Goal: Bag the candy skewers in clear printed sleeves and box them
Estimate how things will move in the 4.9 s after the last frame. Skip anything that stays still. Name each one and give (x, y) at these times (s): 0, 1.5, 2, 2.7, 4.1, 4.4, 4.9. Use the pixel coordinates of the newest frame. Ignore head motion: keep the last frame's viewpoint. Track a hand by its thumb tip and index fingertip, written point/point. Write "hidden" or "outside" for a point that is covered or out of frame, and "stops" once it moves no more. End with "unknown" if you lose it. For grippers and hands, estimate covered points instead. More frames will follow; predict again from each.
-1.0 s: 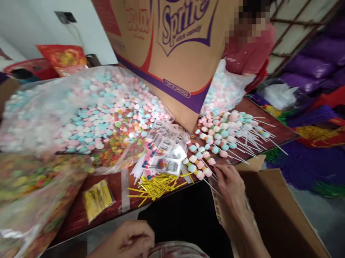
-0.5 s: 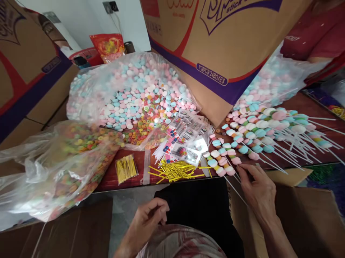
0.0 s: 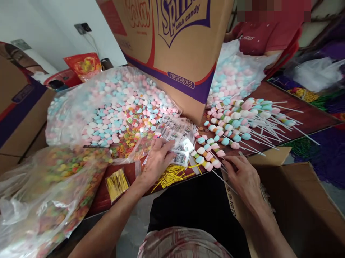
clear printed sleeve: (180, 153) (180, 146) (227, 158) (229, 178) (182, 147) (173, 140) (179, 140)
left hand: (172, 150)/(173, 143) (177, 135)/(177, 140) (205, 153)/(209, 151) (232, 175)/(227, 175) (181, 145)/(180, 147) (171, 134)/(172, 137) (180, 136)/(181, 139)
right hand: (225, 159)/(223, 157) (190, 154)/(189, 151) (210, 152)/(211, 157) (238, 182)/(242, 200) (229, 161)/(228, 170) (233, 163)/(229, 165) (241, 171)/(233, 171)

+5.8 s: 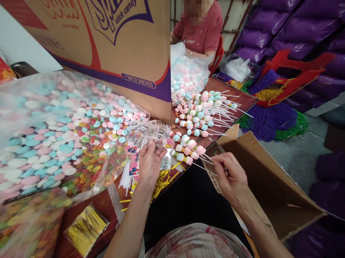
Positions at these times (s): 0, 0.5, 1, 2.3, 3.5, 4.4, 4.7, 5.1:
clear printed sleeve: (153, 145) (158, 144) (159, 143) (167, 142) (170, 144) (170, 146) (170, 146) (172, 144)
pastel candy skewer: (193, 146) (187, 149) (184, 154) (181, 156) (180, 155) (180, 153) (179, 151) (181, 149)
left hand: (155, 137)/(155, 143) (158, 139)/(161, 142) (164, 136)/(164, 141) (173, 141)/(173, 141) (179, 142)/(179, 143) (180, 143)/(183, 145) (180, 144)/(183, 149) (182, 144)/(188, 151)
right hand: (215, 161)/(210, 162) (210, 166)/(204, 165) (205, 163)/(203, 169) (192, 172)/(191, 175) (189, 168)/(180, 153) (190, 168)/(180, 155) (192, 166)/(181, 152) (189, 163)/(181, 146)

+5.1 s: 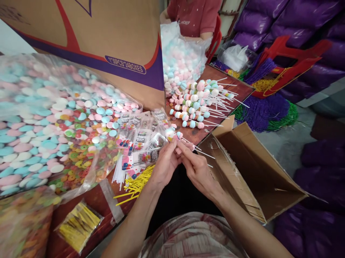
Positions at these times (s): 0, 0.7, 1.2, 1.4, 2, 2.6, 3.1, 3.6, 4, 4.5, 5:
clear printed sleeve: (165, 136) (161, 133) (160, 134) (161, 135) (160, 135) (160, 136) (158, 135) (160, 136) stops
pastel candy skewer: (175, 141) (169, 144) (169, 144) (170, 145) (169, 145) (167, 144) (165, 144) (167, 143) stops
left hand: (176, 137)/(183, 144) (172, 126)/(173, 135) (166, 127)/(170, 132) (174, 131)/(175, 137) (164, 127)/(170, 131) (168, 132)/(172, 136) (161, 128)/(166, 132) (168, 131)/(171, 136) (174, 135)/(175, 140) (162, 127)/(169, 126) (169, 131)/(171, 135)
right hand: (184, 155)/(175, 139) (189, 156)/(174, 144) (184, 160)/(174, 147) (183, 159)/(174, 145) (183, 161)/(173, 148) (179, 159)/(168, 148) (176, 157)/(170, 144) (177, 154)/(169, 142) (178, 154)/(171, 148) (178, 148)/(174, 156) (174, 150)/(174, 141)

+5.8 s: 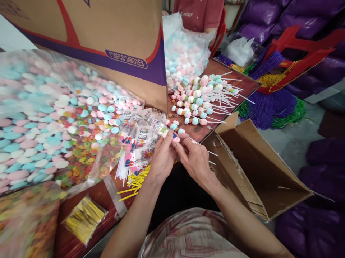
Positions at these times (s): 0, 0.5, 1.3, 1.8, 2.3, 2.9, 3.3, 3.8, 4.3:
clear printed sleeve: (163, 131) (163, 131) (164, 129) (162, 129) (157, 127) (164, 119) (163, 121) (162, 120) (161, 126)
pastel candy skewer: (170, 136) (169, 137) (168, 134) (167, 135) (163, 133) (168, 127) (166, 127) (165, 126) (163, 131)
left hand: (174, 130)/(178, 131) (174, 130)/(180, 134) (160, 117)/(169, 122) (168, 122)/(171, 126) (166, 122)/(168, 125) (169, 139)/(172, 143) (168, 144)/(170, 151) (166, 138)/(167, 137) (162, 140)/(165, 143)
right hand: (175, 143)/(177, 146) (181, 149)/(172, 140) (180, 145)/(176, 143) (178, 149)/(170, 141) (179, 152)/(174, 157) (178, 152)/(174, 156) (177, 153)/(176, 158) (176, 151)/(176, 157) (173, 153)/(174, 159)

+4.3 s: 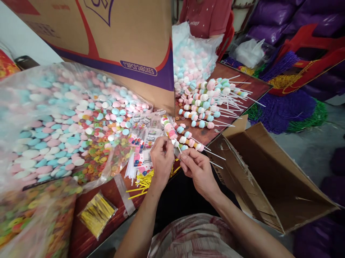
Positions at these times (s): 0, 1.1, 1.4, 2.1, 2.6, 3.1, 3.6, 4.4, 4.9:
clear printed sleeve: (168, 128) (158, 134) (148, 136) (142, 137) (161, 137) (160, 135) (170, 136) stops
pastel candy skewer: (171, 133) (161, 136) (151, 140) (143, 140) (160, 141) (160, 139) (169, 140) stops
gold twist tie: hidden hidden hidden hidden (157, 151) (163, 151) (167, 150) (173, 153) (173, 152)
left hand: (170, 142)/(172, 145) (174, 144)/(177, 145) (162, 151)/(165, 150) (150, 149)/(145, 152) (160, 149)/(156, 149) (161, 146)/(157, 152) (167, 147)/(165, 152) (172, 153)/(170, 151) (175, 153)/(173, 150)
right hand: (180, 154)/(181, 161) (174, 153)/(176, 161) (165, 155)/(167, 171) (172, 160)/(170, 165) (162, 150)/(163, 155) (170, 152)/(168, 154) (172, 148)/(173, 153) (178, 152)/(176, 157) (178, 154)/(173, 157)

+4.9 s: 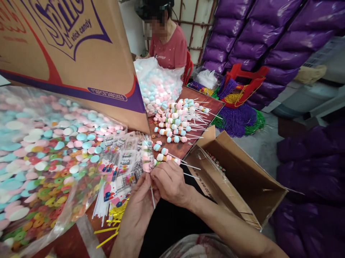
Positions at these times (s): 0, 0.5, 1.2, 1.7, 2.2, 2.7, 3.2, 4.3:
clear printed sleeve: (147, 156) (163, 161) (238, 165) hidden hidden hidden hidden hidden
pastel candy skewer: (147, 163) (164, 166) (239, 162) hidden hidden hidden hidden hidden
gold twist tie: (150, 174) (165, 177) (239, 156) hidden hidden hidden hidden hidden
pink and blue candy skewer: (163, 151) (163, 151) (162, 150) (161, 149) (164, 148) (166, 148) (165, 149) (170, 147)
right hand: (155, 176)/(150, 180) (172, 170)/(168, 179) (214, 163)/(211, 163) (174, 154)/(174, 158) (180, 152)/(178, 157) (181, 153)/(179, 159) (175, 154)/(172, 158) (183, 154)/(182, 154)

